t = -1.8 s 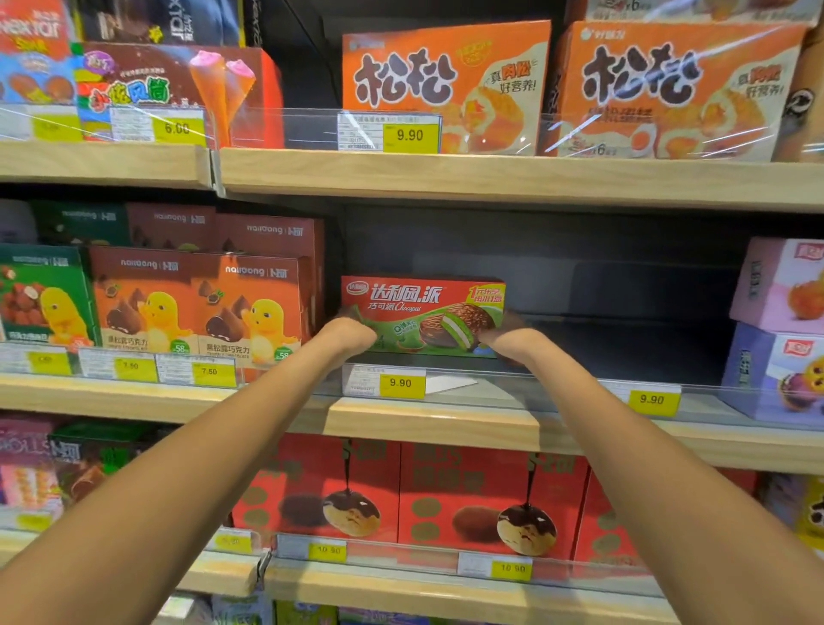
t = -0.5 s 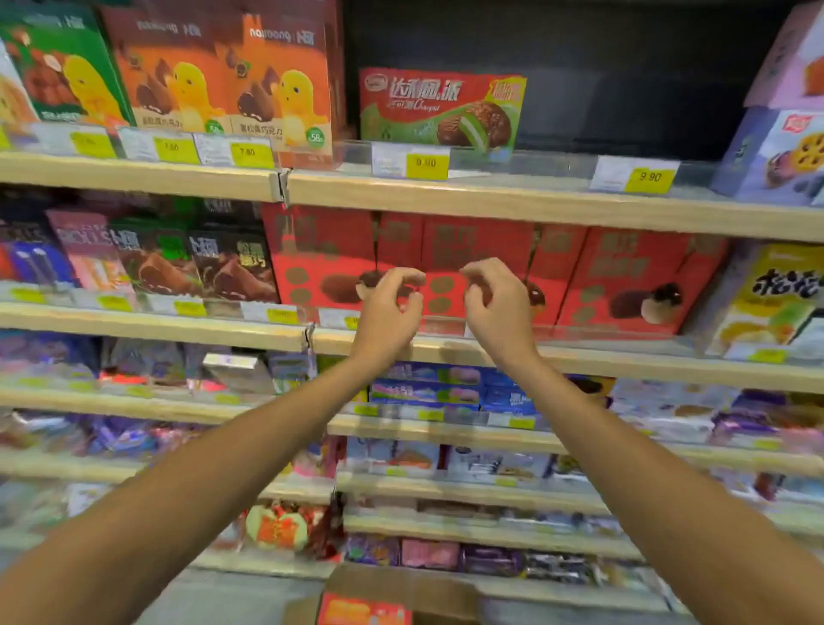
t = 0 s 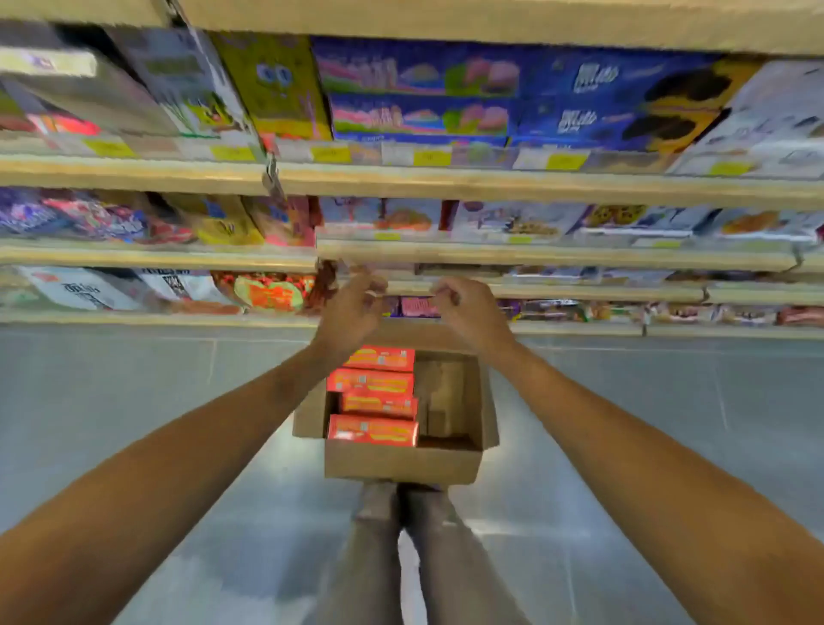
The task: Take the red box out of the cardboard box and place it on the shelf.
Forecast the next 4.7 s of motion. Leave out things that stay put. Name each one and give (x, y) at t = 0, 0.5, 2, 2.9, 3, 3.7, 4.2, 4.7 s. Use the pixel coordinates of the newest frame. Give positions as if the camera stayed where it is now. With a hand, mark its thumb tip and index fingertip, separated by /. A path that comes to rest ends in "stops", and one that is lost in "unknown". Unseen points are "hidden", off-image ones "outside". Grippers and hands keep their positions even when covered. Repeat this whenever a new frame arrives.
red and pink chocolate pie box: (373, 430) (381, 424) (403, 379) (435, 181) (448, 143) hidden hidden hidden
left hand: (374, 298)/(387, 288) (354, 417)/(353, 411) (372, 389)/(371, 380) (307, 90)/(304, 152) (302, 32)/(296, 102) unknown
right hand: (440, 297)/(429, 295) (418, 411)/(415, 419) (450, 369)/(454, 373) (573, 21)/(572, 109) (595, 6)/(573, 75) unknown

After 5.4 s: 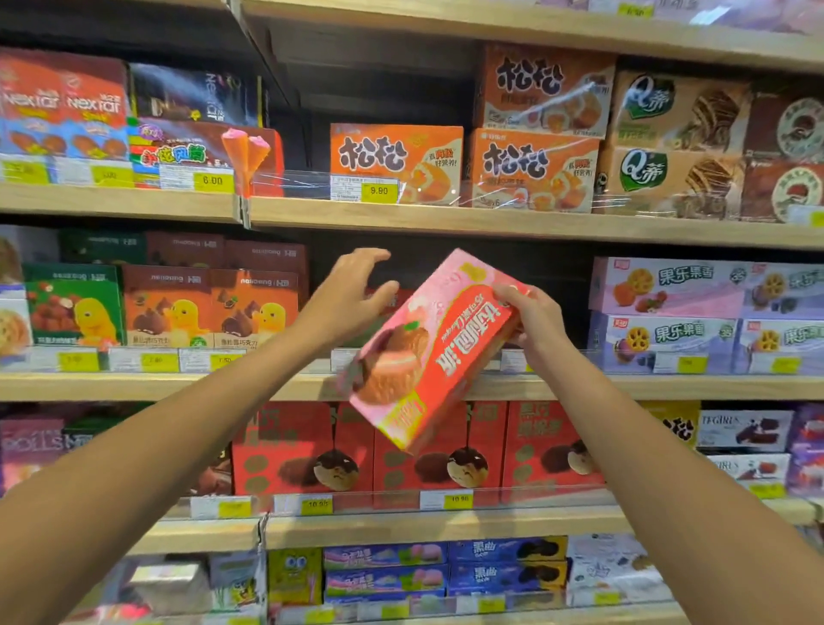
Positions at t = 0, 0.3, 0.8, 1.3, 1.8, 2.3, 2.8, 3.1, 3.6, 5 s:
red and pink chocolate pie box: (431, 350) (475, 403) (459, 336) (456, 296) (517, 310) (518, 326) (520, 330) (518, 328) (509, 322) (506, 320)
left hand: (393, 282)/(387, 249) (456, 303)/(436, 288) (419, 281)/(415, 291) (396, 269)/(382, 276) (473, 290)/(447, 284) (464, 316)/(453, 314) (432, 285)/(418, 271) (420, 314)/(411, 285) (408, 318)/(409, 289) (402, 311)/(411, 308)
right hand: (493, 290)/(501, 290) (441, 300)/(446, 288) (461, 281)/(475, 276) (514, 301)/(514, 304) (560, 314)/(563, 310) (546, 323)/(567, 317) (493, 315)/(499, 285) (478, 320)/(487, 289) (471, 314)/(480, 288) (457, 305)/(451, 300)

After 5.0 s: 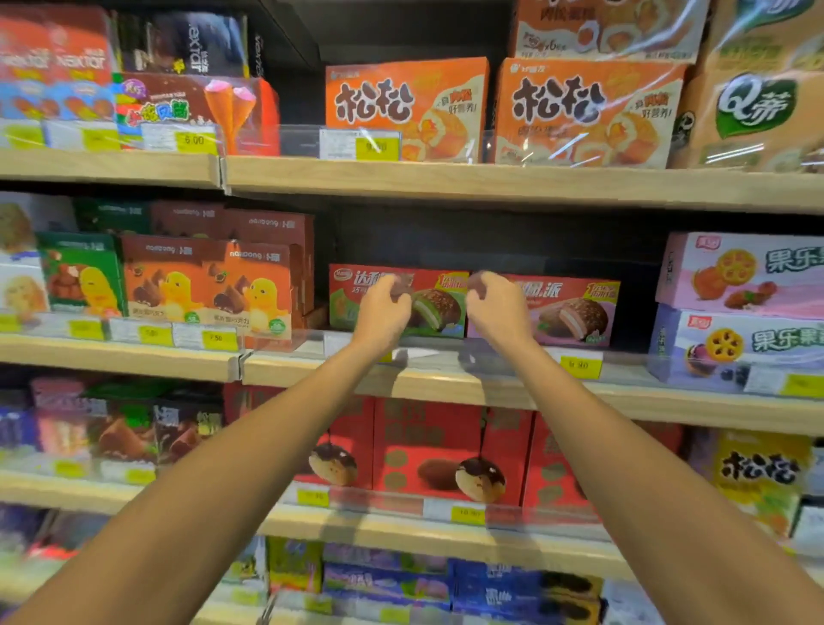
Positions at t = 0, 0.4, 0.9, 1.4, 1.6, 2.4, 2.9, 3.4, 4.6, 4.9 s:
red and pink chocolate pie box: hidden hidden outside outside outside outside outside outside (343, 436) (336, 445)
left hand: (406, 296)/(416, 294) (364, 451)/(374, 435) outside outside outside outside outside (292, 620)/(274, 608) (228, 428)/(262, 336) (214, 362)/(267, 372)
right hand: (474, 292)/(470, 286) (409, 447)/(400, 441) outside outside outside outside outside outside (423, 445)/(405, 488) (423, 447)/(409, 459)

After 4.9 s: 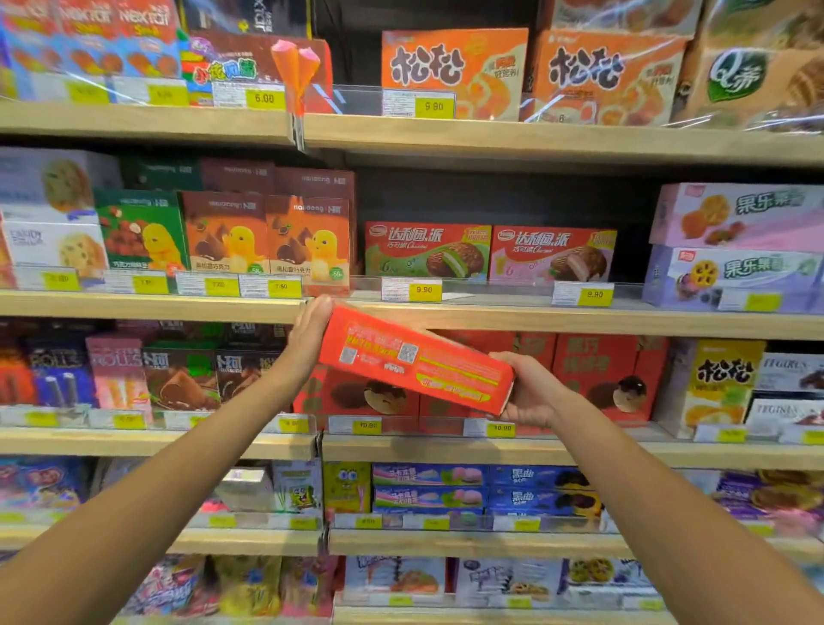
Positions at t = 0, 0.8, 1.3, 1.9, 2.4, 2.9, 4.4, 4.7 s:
red and pink chocolate pie box: (416, 360) (387, 398) (389, 380) (385, 264) (494, 237) (551, 233) (572, 258) (577, 259)
left hand: (330, 287)/(353, 303) (342, 326)/(323, 292) (399, 309)/(401, 299) (314, 249)/(335, 260) (417, 231)/(416, 240) (494, 239)/(482, 213) (507, 264)/(499, 265) (512, 256)/(506, 264)
right hand: (483, 359)/(471, 371) (439, 359)/(439, 338) (401, 298)/(409, 243) (454, 257)/(465, 259) (561, 208)/(555, 222) (601, 235)/(602, 229) (598, 259)/(617, 252) (604, 260)/(610, 254)

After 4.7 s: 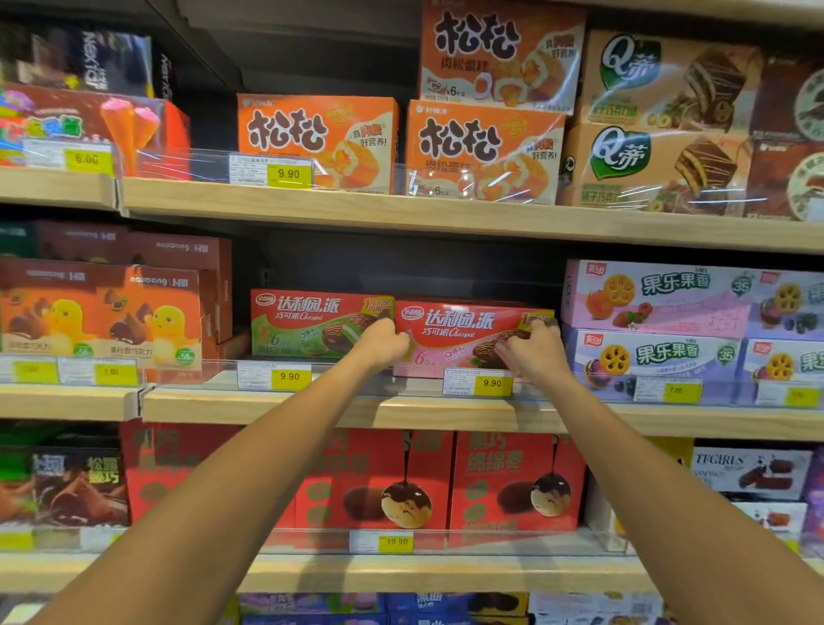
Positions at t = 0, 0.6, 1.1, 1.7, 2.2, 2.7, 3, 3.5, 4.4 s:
red and pink chocolate pie box: (472, 340) (460, 356) stops
red and pink chocolate pie box: hidden hidden outside outside outside outside outside outside (297, 586)
left hand: (404, 334)/(400, 342) (340, 527)/(352, 517) outside outside outside outside outside outside (172, 604)/(194, 543)
right hand: (506, 341)/(515, 333) (430, 498)/(416, 508) outside outside outside outside outside outside (364, 587)/(368, 589)

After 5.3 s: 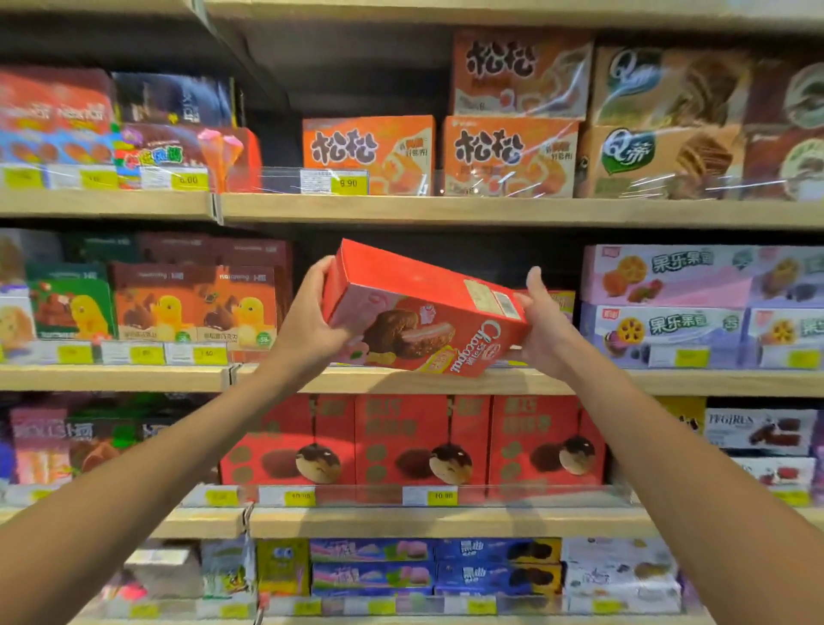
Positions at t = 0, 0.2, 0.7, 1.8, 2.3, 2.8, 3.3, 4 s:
red and pink chocolate pie box: (426, 311) (439, 318) (443, 352) (472, 299) (486, 299) (503, 300) (510, 327) (504, 319)
left hand: (384, 310)/(354, 261) (406, 340)/(379, 273) (370, 372)/(364, 318) (404, 303)/(401, 276) (428, 311)/(421, 275) (449, 306)/(436, 283) (453, 331)/(453, 320) (451, 323)/(440, 322)
right hand: (530, 266)/(478, 299) (524, 284)/(489, 318) (519, 353)/(511, 352) (537, 295)/(533, 283) (550, 294)/(543, 282) (570, 295)/(565, 287) (567, 320)/(579, 311) (538, 321)/(560, 306)

